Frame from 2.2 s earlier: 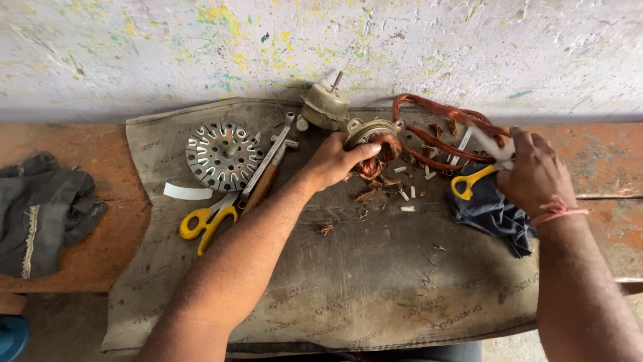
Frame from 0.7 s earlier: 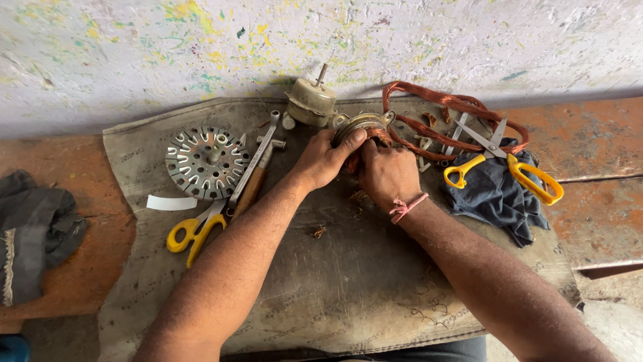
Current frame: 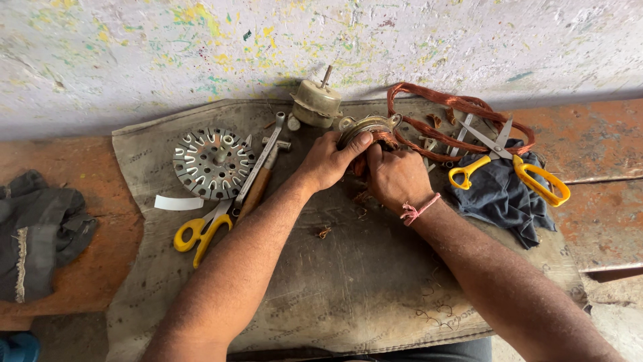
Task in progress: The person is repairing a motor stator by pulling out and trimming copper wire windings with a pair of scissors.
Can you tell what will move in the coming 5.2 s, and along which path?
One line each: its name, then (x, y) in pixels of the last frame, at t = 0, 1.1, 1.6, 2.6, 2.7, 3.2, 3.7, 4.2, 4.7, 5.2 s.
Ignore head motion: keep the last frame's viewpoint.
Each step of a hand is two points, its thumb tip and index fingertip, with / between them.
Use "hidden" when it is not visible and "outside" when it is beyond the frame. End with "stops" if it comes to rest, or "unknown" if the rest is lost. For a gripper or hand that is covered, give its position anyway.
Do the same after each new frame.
left hand: (367, 138)/(365, 148) (363, 136)/(357, 156) (353, 129)/(357, 149) (353, 134)/(357, 130) (353, 129)/(358, 131) (348, 125)/(353, 130) (351, 132)/(351, 123) (367, 136)/(371, 127) (369, 125)/(366, 127) (366, 121)/(364, 132)
right hand: (377, 164)/(380, 160) (393, 152)/(405, 108) (390, 152)/(397, 115) (398, 143)/(406, 105) (414, 130)/(421, 110) (373, 174)/(377, 153) (384, 160)/(379, 152) (384, 151)/(383, 142) (373, 154)/(383, 145) (379, 158)/(387, 149)

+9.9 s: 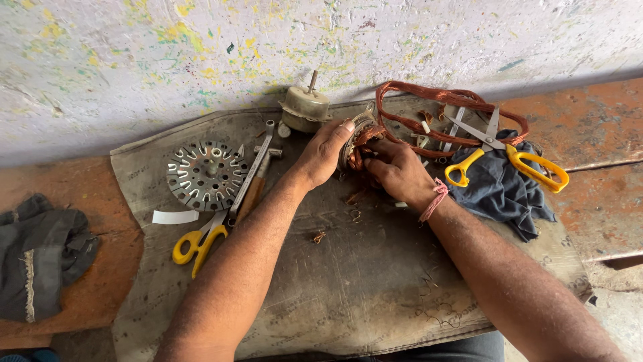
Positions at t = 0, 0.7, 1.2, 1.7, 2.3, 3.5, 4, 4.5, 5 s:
motor stator with copper windings: (362, 140) (362, 142) (345, 143) (345, 142) (344, 144) (340, 144) (335, 146) (334, 144) (339, 143)
copper wire winding coil: hidden hidden (358, 167) (357, 162) (361, 165) (383, 184) (375, 171) (386, 165) (374, 163)
left hand: (347, 123)/(355, 117) (349, 128)/(355, 126) (326, 135)/(339, 127) (329, 132)/(342, 127) (326, 132)/(340, 126) (321, 134)/(332, 123) (324, 128)/(327, 122) (328, 130)/(324, 114) (332, 128)/(336, 121)
right hand: (370, 164)/(364, 146) (363, 154)/(363, 163) (374, 182)/(379, 184) (352, 174)/(365, 145) (389, 165)/(384, 155) (391, 183)/(378, 178) (386, 191)/(379, 165) (412, 129)/(413, 128) (378, 155)/(395, 137)

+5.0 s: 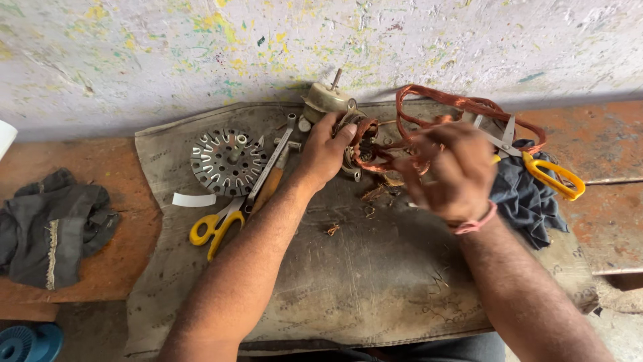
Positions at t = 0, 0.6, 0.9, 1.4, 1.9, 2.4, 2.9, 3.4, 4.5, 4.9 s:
motor stator with copper windings: (357, 140) (354, 139) (359, 139) (354, 139) (358, 138) (353, 134) (356, 130) (359, 133) (367, 129) (361, 128)
copper wire winding coil: (394, 160) (381, 166) (394, 171) (400, 157) (405, 149) (406, 135) (400, 159) (385, 174) (391, 186) (385, 193)
left hand: (351, 125)/(355, 118) (352, 126)/(356, 113) (359, 131)/(363, 115) (346, 122)/(349, 111) (348, 126)/(354, 110) (340, 118)/(344, 101) (344, 119)/(348, 107) (348, 118)/(350, 105) (369, 136)/(364, 105) (362, 135)/(361, 116)
right hand: (398, 153)/(417, 135) (388, 166)/(390, 150) (407, 136)/(404, 134) (420, 146)/(417, 129) (437, 128)/(440, 121) (367, 178)/(380, 157) (365, 202)/(375, 200) (389, 152)/(394, 136) (400, 153)/(401, 143) (388, 168)/(386, 160)

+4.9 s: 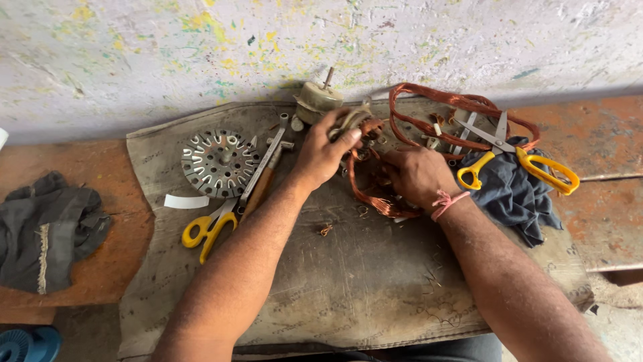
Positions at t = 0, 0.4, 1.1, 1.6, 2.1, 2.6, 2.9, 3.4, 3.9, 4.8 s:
yellow-handled scissors: (507, 154) (507, 154) (507, 154) (507, 154) (507, 154) (507, 154) (507, 154) (505, 156) (506, 152) (438, 166)
copper wire winding coil: (381, 193) (381, 194) (382, 195) (379, 193) (377, 193) (385, 195) (389, 189) (391, 188) (390, 189) (392, 183)
left hand: (358, 136)/(357, 116) (353, 128)/(353, 115) (360, 136)/(358, 117) (354, 130)/(356, 114) (353, 130)/(357, 116) (360, 136)/(358, 116) (358, 133)/(360, 117) (356, 132)/(360, 117) (371, 151)/(360, 120) (359, 133)/(357, 129)
right hand: (384, 169)/(382, 160) (386, 168)/(381, 157) (389, 164)/(380, 150) (388, 170)/(377, 158) (386, 171)/(372, 157) (388, 148)/(389, 144) (465, 123)/(466, 119) (512, 148)/(515, 131) (529, 141)/(529, 104) (427, 167)/(421, 154)

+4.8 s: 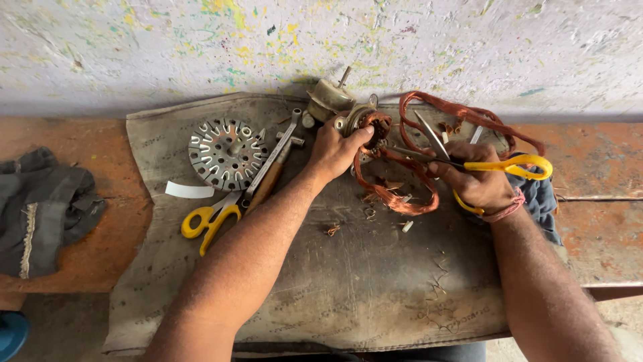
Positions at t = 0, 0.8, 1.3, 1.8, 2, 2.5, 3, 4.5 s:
yellow-handled scissors: (464, 167) (463, 169) (469, 170) (464, 172) (461, 171) (461, 170) (460, 177) (440, 187)
copper wire winding coil: (397, 184) (394, 184) (394, 185) (394, 185) (393, 183) (392, 183) (389, 182) (367, 196)
left hand: (369, 132)/(366, 128) (363, 133)/(364, 133) (362, 132)/(365, 130) (361, 132)/(365, 132) (361, 131)/(365, 130) (358, 132)/(362, 126) stops
right hand: (435, 171)/(429, 157) (430, 173)/(426, 161) (435, 168)/(428, 154) (431, 172)/(422, 155) (431, 173)/(421, 156) (432, 174)/(422, 160) (429, 172)/(416, 157) (410, 180)/(404, 172)

